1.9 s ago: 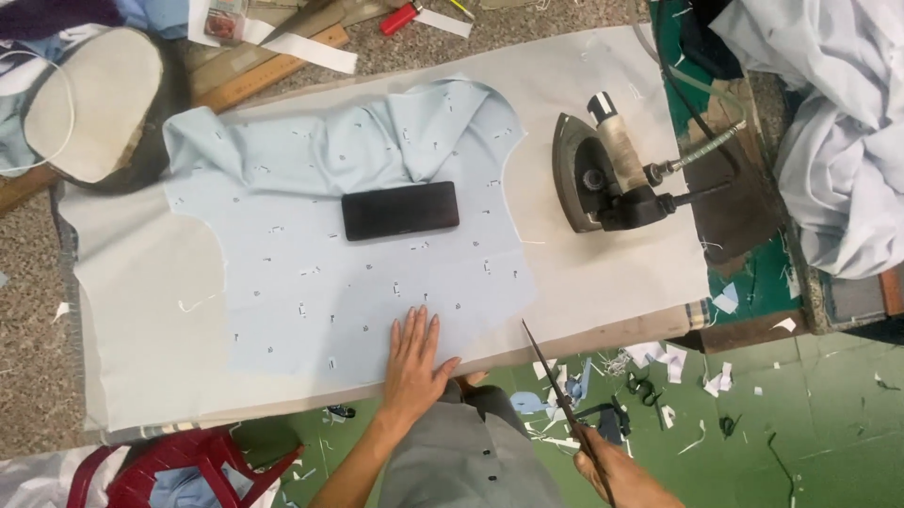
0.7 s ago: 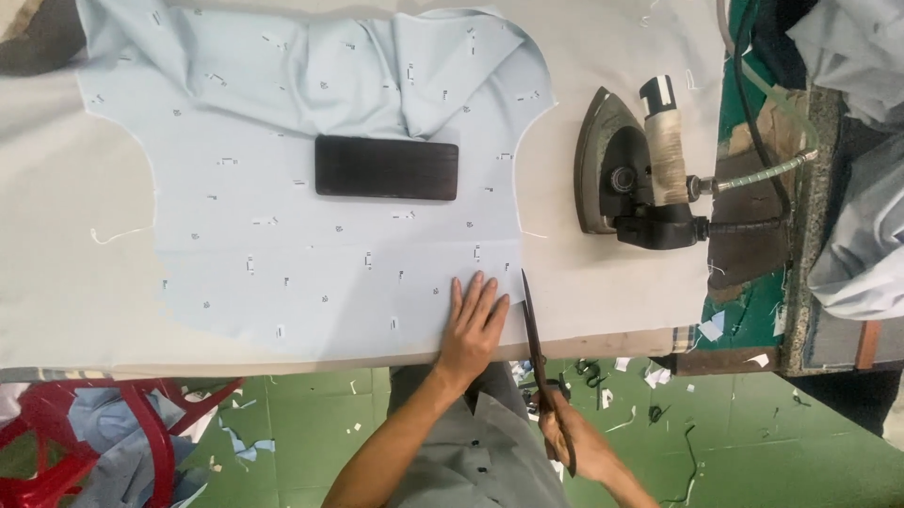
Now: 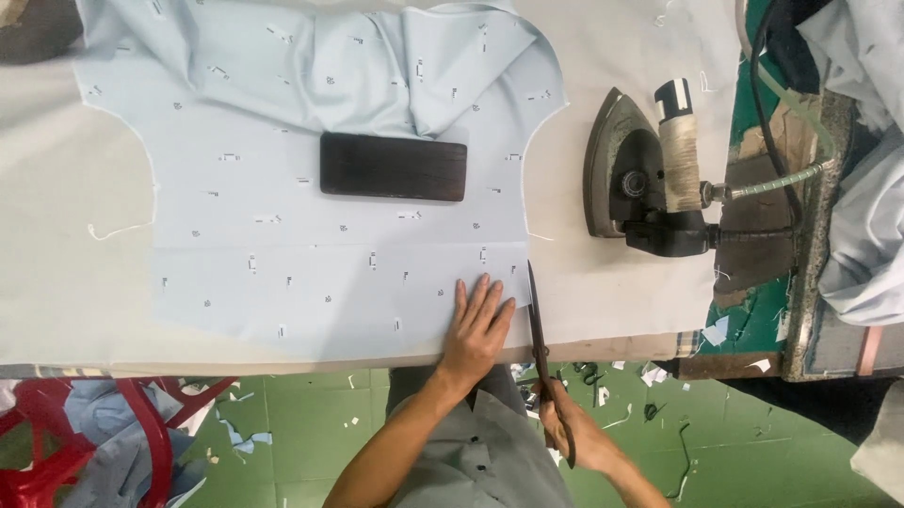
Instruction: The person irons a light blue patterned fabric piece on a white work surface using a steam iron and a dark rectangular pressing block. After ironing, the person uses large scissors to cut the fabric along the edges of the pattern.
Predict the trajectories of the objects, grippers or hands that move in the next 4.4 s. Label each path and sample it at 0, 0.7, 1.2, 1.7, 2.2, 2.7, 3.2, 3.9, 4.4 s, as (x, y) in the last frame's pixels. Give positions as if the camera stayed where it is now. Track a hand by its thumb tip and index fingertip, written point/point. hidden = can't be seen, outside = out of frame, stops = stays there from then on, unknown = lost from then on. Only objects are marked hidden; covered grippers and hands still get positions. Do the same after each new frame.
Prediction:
large black tailor scissors: (541, 356) (531, 326) (532, 307) (529, 281) (563, 315) (457, 305) (409, 296) (423, 261) (371, 261)
left hand: (508, 311)/(513, 302) (509, 312)/(512, 304) (509, 314)/(511, 304) (504, 318)/(512, 306) (499, 334)/(498, 317) (418, 342)/(373, 308) (307, 291)/(248, 277) (300, 407)/(260, 405) (391, 253)/(404, 238)
right hand: (542, 397)/(527, 395) (524, 371)/(513, 368) (519, 344)/(525, 363) (515, 319)/(512, 338) (545, 370)/(537, 347) (476, 360)/(475, 335) (433, 333)/(442, 326) (446, 324)/(441, 284) (442, 326)/(423, 282)

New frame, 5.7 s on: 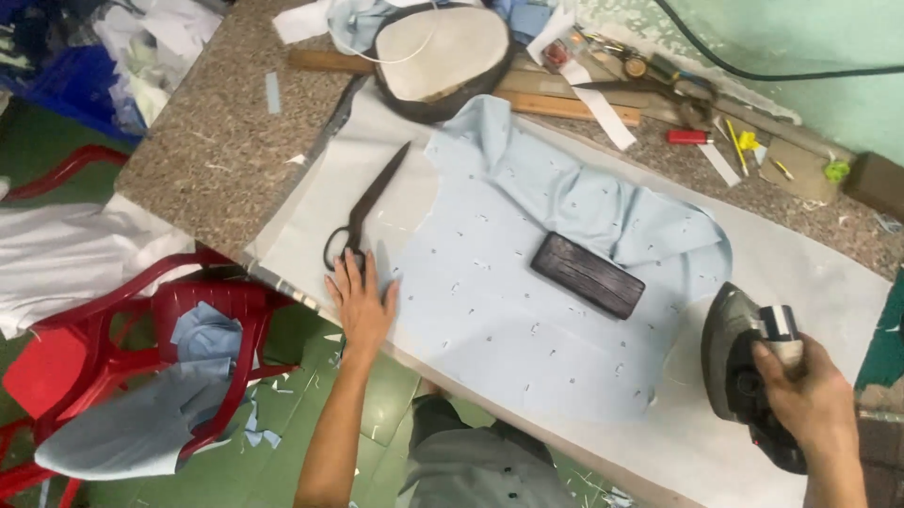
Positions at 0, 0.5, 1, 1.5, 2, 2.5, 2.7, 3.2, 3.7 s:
large black tailor scissors: (357, 214) (352, 194) (352, 194) (352, 194) (352, 194) (352, 194) (352, 194) (370, 188) (390, 181)
steam iron: (751, 367) (431, 316) (424, 326) (542, 385) (753, 413) (796, 367) (790, 372) (790, 372) (798, 364)
dark rectangular pressing block: (588, 275) (588, 275) (588, 275) (588, 275) (591, 275) (586, 299) (580, 301) (580, 302) (577, 295)
left hand: (396, 282)/(368, 253) (345, 242)/(338, 221) (322, 249)/(320, 225) (452, 278)/(447, 251) (595, 319)/(592, 272) (580, 351)/(574, 309) (538, 341)/(525, 303) (381, 199)/(366, 179) (392, 197)/(383, 182)
right hand: (761, 348)/(792, 336) (408, 314)/(434, 290) (389, 326)/(418, 313) (519, 420)/(528, 388) (770, 394)/(792, 392) (720, 397)/(778, 370) (614, 362)/(643, 333) (521, 321)/(542, 292) (815, 395)/(864, 396)

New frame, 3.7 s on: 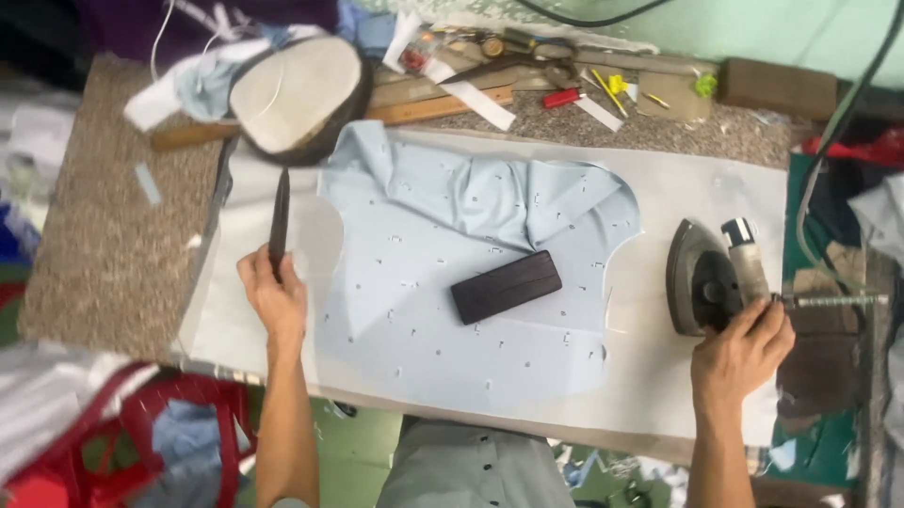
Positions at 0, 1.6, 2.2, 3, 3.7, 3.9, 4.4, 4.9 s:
large black tailor scissors: (278, 240) hidden (473, 432) (458, 426) (458, 422) (455, 422) (430, 415) (431, 411)
steam iron: (713, 282) (694, 284) stops
left hand: (285, 256)/(270, 243) (406, 421)/(410, 413) (405, 398)/(412, 397) stops

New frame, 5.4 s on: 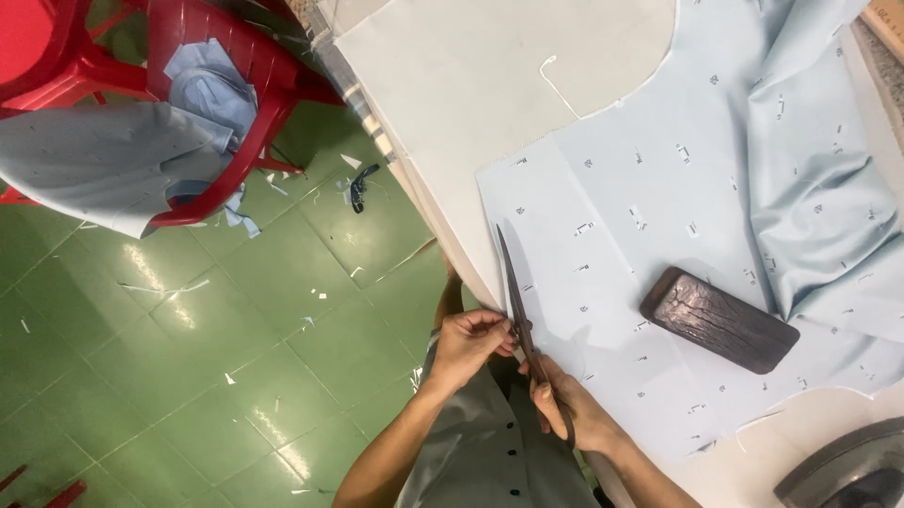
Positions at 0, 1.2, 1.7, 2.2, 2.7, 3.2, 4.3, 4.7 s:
large black tailor scissors: (523, 327) (513, 298) (509, 282) (693, 421) (644, 369) (416, 282) (407, 210) (408, 214)
thin light blue fabric strip: hidden (496, 276) (487, 239) (464, 203) (464, 203) (425, 144) hidden hidden
left hand: (511, 327)/(512, 323) (506, 324)/(510, 325) (497, 319)/(502, 322) (637, 355)/(640, 299) (551, 317)/(594, 276) (458, 93)/(475, 75) (464, 157)/(475, 143) (465, 159)/(477, 145)
right hand: (538, 385)/(516, 377) (530, 354)/(506, 356) (525, 339)/(505, 344) (698, 488)/(633, 442) (627, 425)/(588, 366) (376, 317)/(357, 291) (360, 233)/(345, 215) (358, 236)/(344, 224)

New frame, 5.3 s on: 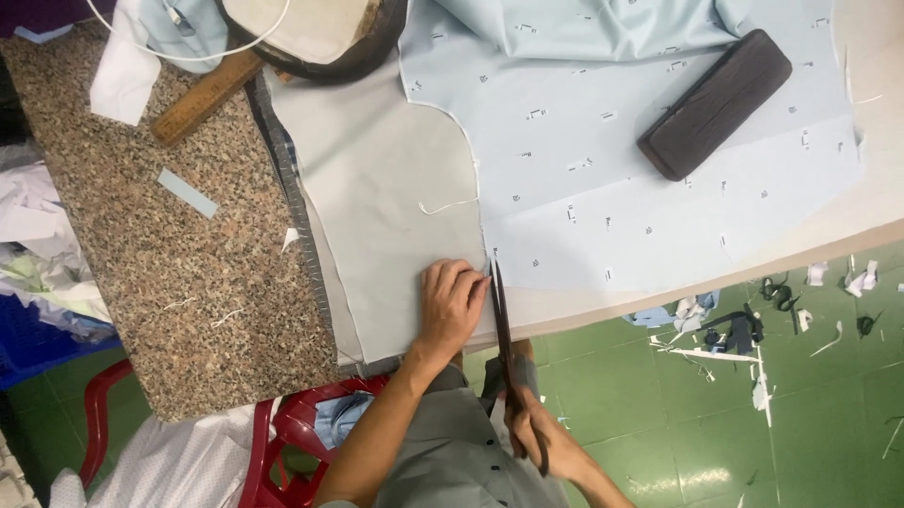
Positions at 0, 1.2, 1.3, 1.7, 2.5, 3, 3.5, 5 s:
large black tailor scissors: (506, 350) (499, 284) (499, 284) (500, 263) (507, 238) (581, 287) (752, 412) (615, 382)
thin light blue fabric strip: hidden (481, 241) (482, 240) (483, 236) (480, 229) (444, 306) hidden hidden
left hand: (487, 278)/(479, 280) (483, 278)/(477, 281) (482, 278)/(476, 281) (483, 280)/(477, 282) (483, 279)/(476, 282) (404, 261)/(401, 260) (656, 446)/(667, 421) (596, 298)/(599, 237)
right hand: (514, 409)/(492, 397) (499, 331)/(500, 348) (502, 330)/(501, 349) (520, 301)/(499, 323) (528, 270)/(518, 304) (610, 340)/(565, 347) (758, 464)/(691, 423) (613, 434)/(585, 428)

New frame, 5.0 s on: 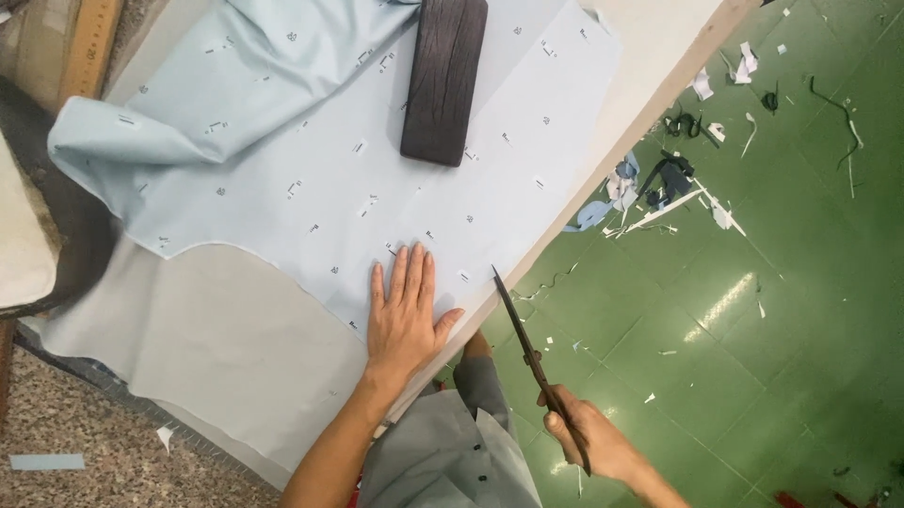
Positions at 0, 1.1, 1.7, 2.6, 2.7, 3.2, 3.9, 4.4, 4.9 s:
large black tailor scissors: (533, 358) (509, 356) (481, 346) (444, 322) (440, 321) (439, 305) (566, 378) (638, 221) (695, 192)
left hand: (462, 309)/(430, 254) (461, 311)/(427, 257) (422, 304)/(381, 241) (318, 239)/(283, 183) (318, 239)/(282, 182) (316, 239)/(285, 183) (357, 237)/(308, 183) (424, 232)/(357, 202) (583, 245)/(555, 238)
right hand: (546, 417)/(534, 412) (516, 412)/(501, 409) (474, 397)/(461, 396) (416, 360)/(401, 370) (413, 360)/(397, 362) (407, 339)/(393, 348) (576, 438)/(532, 420) (665, 267)/(642, 269) (761, 214)/(726, 216)

